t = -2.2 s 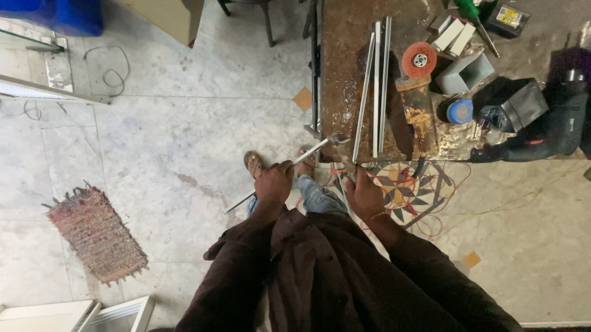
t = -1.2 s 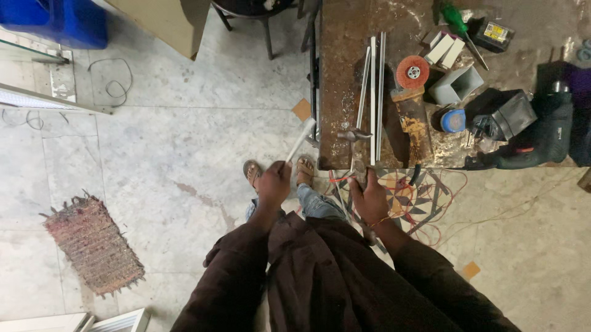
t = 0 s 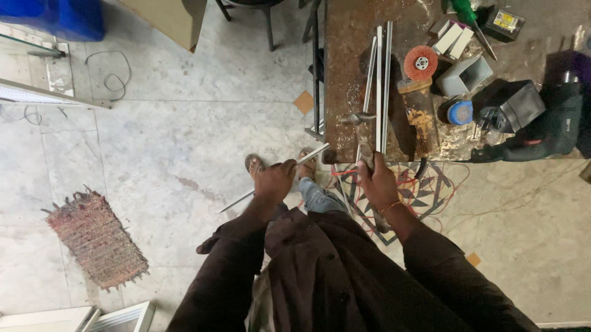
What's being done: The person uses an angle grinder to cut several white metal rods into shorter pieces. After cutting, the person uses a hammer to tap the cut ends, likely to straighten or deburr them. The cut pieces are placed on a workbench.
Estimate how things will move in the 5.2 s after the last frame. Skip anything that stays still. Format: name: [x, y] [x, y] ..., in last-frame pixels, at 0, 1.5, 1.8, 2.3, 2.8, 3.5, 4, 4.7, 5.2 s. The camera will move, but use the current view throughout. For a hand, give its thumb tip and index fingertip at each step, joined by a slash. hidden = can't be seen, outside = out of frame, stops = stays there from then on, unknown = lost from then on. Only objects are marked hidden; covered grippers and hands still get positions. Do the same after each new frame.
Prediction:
hammer with wooden handle: [368, 164] [365, 176] [358, 169] [354, 173] [372, 180] [390, 156] [382, 143] [395, 164] [395, 170]
white metal rod: [275, 178] [294, 173] [293, 174] [293, 177] [308, 169] [364, 96] stops
left hand: [295, 169]/[293, 165] [304, 162]/[303, 169] [304, 162]/[305, 169] [305, 161]/[301, 173] [312, 160]/[311, 165] [300, 125]/[287, 116] [270, 189]/[266, 184] [351, 159]/[350, 156] [338, 181]/[336, 174]
right hand: [356, 166]/[366, 156] [356, 177]/[367, 167] [349, 174]/[361, 162] [349, 178]/[360, 164] [363, 180]/[373, 172] [376, 162]/[396, 153] [372, 157]/[391, 145] [380, 162]/[406, 158] [382, 166]/[403, 162]

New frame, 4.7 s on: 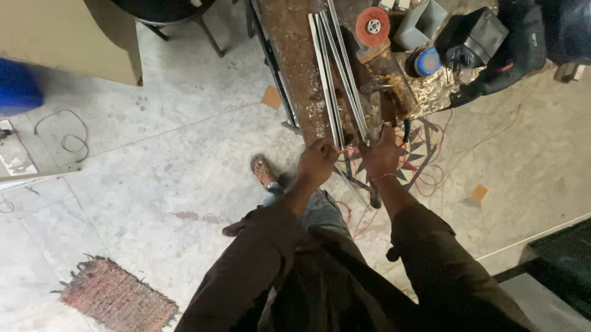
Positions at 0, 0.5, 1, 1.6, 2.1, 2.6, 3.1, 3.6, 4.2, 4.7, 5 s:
hammer with wooden handle: [375, 138] [377, 145] [347, 182] [334, 157] [335, 157] [330, 153] [331, 155] [339, 155] [329, 170] [344, 168] [342, 156]
white metal rod: [344, 78] [344, 78] [285, 161] [269, 173] [268, 173] [273, 174] [275, 172] [259, 155] [259, 171] [269, 199] [265, 173]
left hand: [331, 148]/[329, 145] [325, 174]/[322, 167] [286, 166]/[285, 159] [273, 178]/[269, 172] [271, 178]/[268, 171] [276, 172]/[278, 178] [276, 171]/[277, 182] [256, 160]/[266, 171] [239, 163]/[258, 165] [294, 191]/[290, 176] [283, 159]/[281, 152]
right hand: [360, 141]/[383, 129] [363, 146]/[382, 135] [339, 188]/[350, 175] [330, 162]/[341, 150] [328, 162]/[338, 152] [326, 158]/[336, 147] [325, 159]/[337, 146] [325, 160]/[336, 151] [316, 176]/[319, 165] [328, 170]/[334, 163] [335, 157]/[345, 152]

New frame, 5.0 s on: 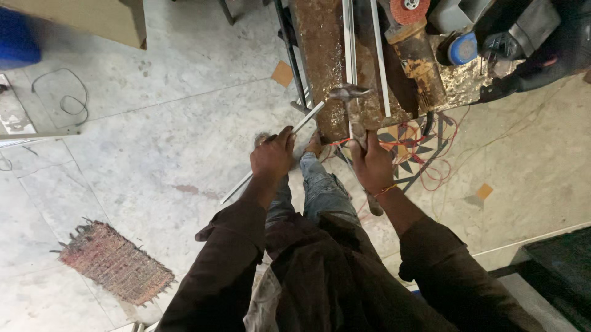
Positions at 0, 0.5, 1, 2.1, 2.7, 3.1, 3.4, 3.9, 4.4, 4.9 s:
hammer with wooden handle: [359, 141] [346, 134] [354, 136] [347, 136] [363, 143] [404, 144] [389, 105] [371, 149] [366, 164] [354, 139]
white metal rod: [273, 152] [274, 149] [277, 143] [279, 144] [286, 146] [341, 81] [344, 55] stops
white metal rod: [380, 52] [380, 52] [380, 52] [380, 52] [380, 52] [380, 52] [380, 52] [340, 63] [296, 127] [284, 152]
left hand: [294, 138]/[292, 130] [296, 130]/[292, 124] [295, 131]/[292, 129] [296, 129]/[296, 135] [299, 131]/[296, 134] [331, 75]/[319, 61] [330, 99]/[319, 89] [333, 110]/[335, 106] [292, 139]/[288, 132] [286, 152]/[282, 149]
right hand: [352, 142]/[362, 137] [341, 139]/[354, 133] [344, 139]/[356, 130] [335, 141]/[349, 129] [353, 142]/[365, 135] [387, 140]/[403, 141] [377, 111]/[396, 105] [357, 151]/[369, 144] [351, 166]/[360, 161] [347, 140]/[361, 114]

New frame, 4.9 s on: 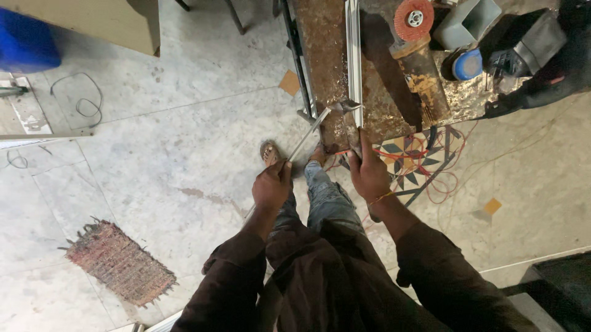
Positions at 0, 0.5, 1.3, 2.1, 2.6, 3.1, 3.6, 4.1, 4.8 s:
hammer with wooden handle: [356, 152] [358, 149] [353, 150] [347, 151] [345, 150] [347, 147] [353, 165] [350, 172] [358, 159]
white metal rod: [287, 163] [285, 163] [278, 161] [276, 163] [275, 164] [273, 162] [260, 144] [264, 165] [280, 181]
left hand: [289, 163]/[286, 160] [288, 163]/[284, 161] [281, 163]/[277, 157] [282, 163]/[277, 158] [282, 163]/[277, 158] [279, 164]/[275, 158] [273, 151]/[277, 148] [260, 157]/[264, 153] [300, 172]/[297, 160]
right hand: [350, 153]/[364, 128] [348, 152]/[364, 130] [345, 155]/[357, 132] [342, 156]/[354, 131] [341, 153]/[353, 128] [341, 152]/[352, 126] [335, 170]/[351, 159] [328, 180]/[338, 165] [340, 157]/[346, 147]

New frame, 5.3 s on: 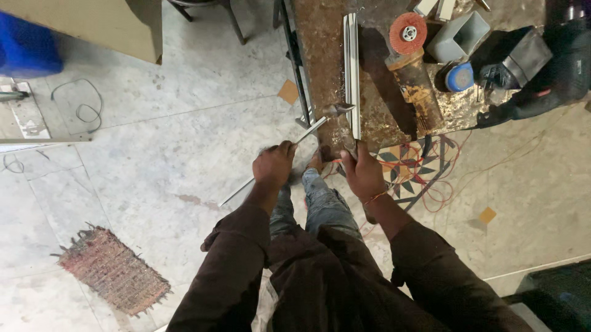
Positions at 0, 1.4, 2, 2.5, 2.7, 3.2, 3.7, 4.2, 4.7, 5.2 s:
hammer with wooden handle: [351, 153] [352, 153] [349, 156] [347, 154] [347, 156] [386, 204] [415, 244] [416, 254] [330, 273] [246, 250]
white metal rod: [273, 161] [286, 161] [286, 161] [271, 163] [271, 164] [309, 145] [352, 86] [333, 116] stops
left hand: [296, 147]/[290, 147] [299, 147]/[302, 158] [299, 145]/[300, 155] [298, 144]/[291, 150] [299, 145]/[292, 150] [317, 132]/[314, 128] [336, 143]/[327, 129] [338, 206]/[328, 195] [290, 249]/[301, 245] [217, 253]/[223, 248]
right hand: [343, 154]/[353, 146] [343, 158]/[354, 147] [342, 159]/[354, 146] [342, 158]/[355, 146] [344, 158]/[356, 146] [376, 199]/[389, 187] [406, 240]/[415, 234] [404, 254]/[405, 234] [332, 238]/[331, 232] [311, 130]/[317, 129]

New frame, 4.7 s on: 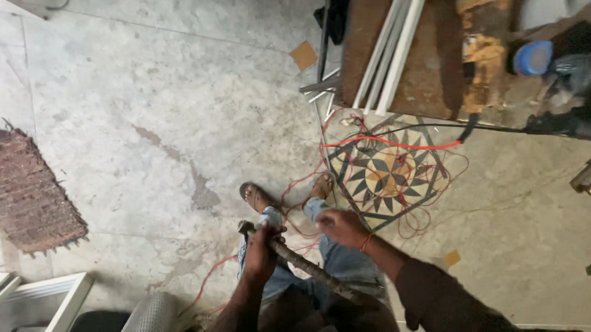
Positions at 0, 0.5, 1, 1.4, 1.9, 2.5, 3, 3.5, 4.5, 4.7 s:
hammer with wooden handle: [300, 264] [209, 210] [185, 226] [176, 216] [218, 199] [178, 273] [200, 227] [243, 166] [381, 90] [399, 69]
bunch of white metal rods: [323, 90] [323, 90] [323, 90] [325, 76] [312, 132] outside outside outside hidden hidden
left hand: [264, 222]/[277, 223] [175, 202]/[184, 199] [148, 227]/[156, 223] [139, 212]/[149, 208] [180, 189]/[189, 186] [137, 245]/[140, 241] [195, 228]/[176, 225] [231, 160]/[233, 153] [422, 57]/[406, 55] [464, 27]/[435, 43]
right hand: [317, 225]/[317, 219] [326, 107]/[332, 109] [344, 92]/[349, 98] [348, 92]/[352, 98] [327, 150]/[329, 152] [470, 188]/[464, 176] [442, 127]/[441, 124] [445, 72]/[449, 71] [498, 78]/[470, 67] [475, 57]/[459, 36]

